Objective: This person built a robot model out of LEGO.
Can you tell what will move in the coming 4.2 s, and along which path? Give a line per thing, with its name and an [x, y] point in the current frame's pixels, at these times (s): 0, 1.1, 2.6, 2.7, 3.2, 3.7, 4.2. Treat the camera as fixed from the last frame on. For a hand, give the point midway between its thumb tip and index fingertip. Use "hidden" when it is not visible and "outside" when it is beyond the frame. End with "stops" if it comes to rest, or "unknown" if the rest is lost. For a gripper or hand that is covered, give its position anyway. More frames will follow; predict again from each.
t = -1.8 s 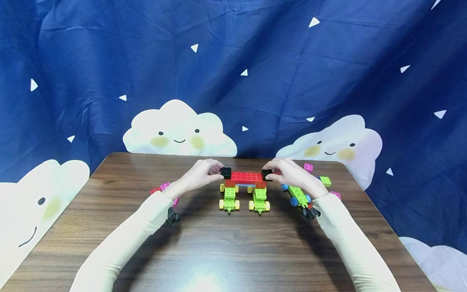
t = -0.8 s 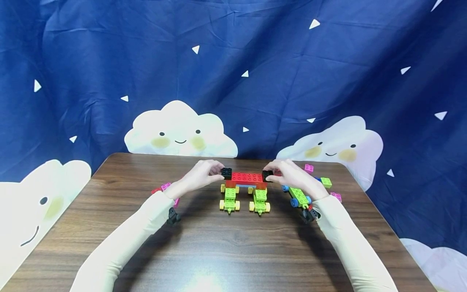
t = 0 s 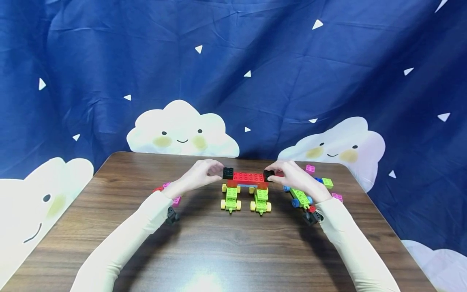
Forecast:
lime green square brick: hidden [210, 182] [216, 155] [220, 155] [242, 164] [245, 172] [244, 173]
left hand: [227, 173] [217, 183] [223, 156] [227, 154] [249, 164] [252, 171] [251, 173]

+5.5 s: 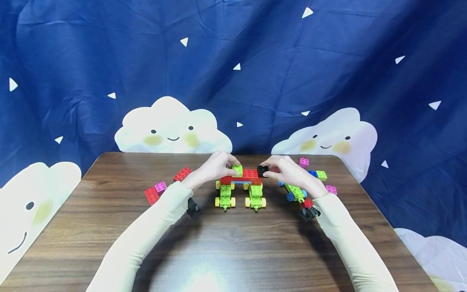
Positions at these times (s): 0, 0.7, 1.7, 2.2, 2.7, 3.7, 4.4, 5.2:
lime green square brick: [321, 175] [321, 175] [321, 175] [321, 175] [321, 176] [320, 167] [295, 158] [270, 159]
right hand: [267, 171] [267, 171] [301, 155] [323, 166] [326, 175] [325, 168] [301, 157] [275, 159]

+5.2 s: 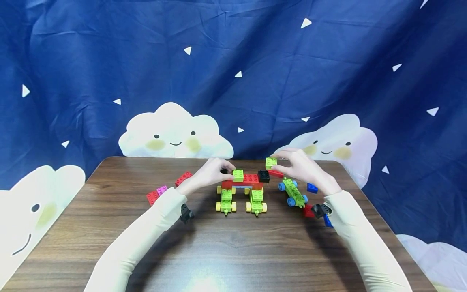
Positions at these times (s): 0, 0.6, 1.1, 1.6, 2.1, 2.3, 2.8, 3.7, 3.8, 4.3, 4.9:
lime green square brick: [271, 163] [254, 171] [249, 173] [248, 174] stops
right hand: [276, 164] [258, 171] [254, 174] [253, 176] [253, 177] [253, 178] [253, 178] [254, 179] [254, 178] [250, 175] [249, 176]

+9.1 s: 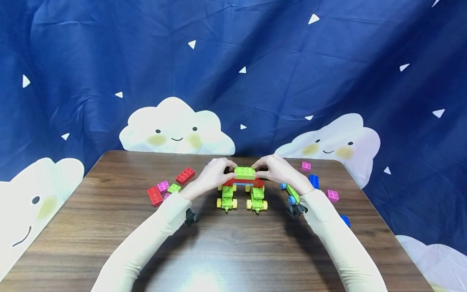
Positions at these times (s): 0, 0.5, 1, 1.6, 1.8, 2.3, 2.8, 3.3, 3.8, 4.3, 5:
blue rectangular brick: [345, 220] [345, 220] [345, 220] [345, 220] [345, 220] [345, 220] [345, 220] [340, 220] [336, 213] [323, 193] [291, 170]
left hand: [242, 170] [241, 172] [242, 172] [242, 172] [241, 173] [242, 172] [242, 172] [242, 172] [242, 172] [236, 171] [226, 171]
right hand: [258, 172] [258, 172] [258, 173] [268, 169] [275, 168] [300, 180] [331, 203] [335, 220] [333, 212] [319, 193] [290, 170]

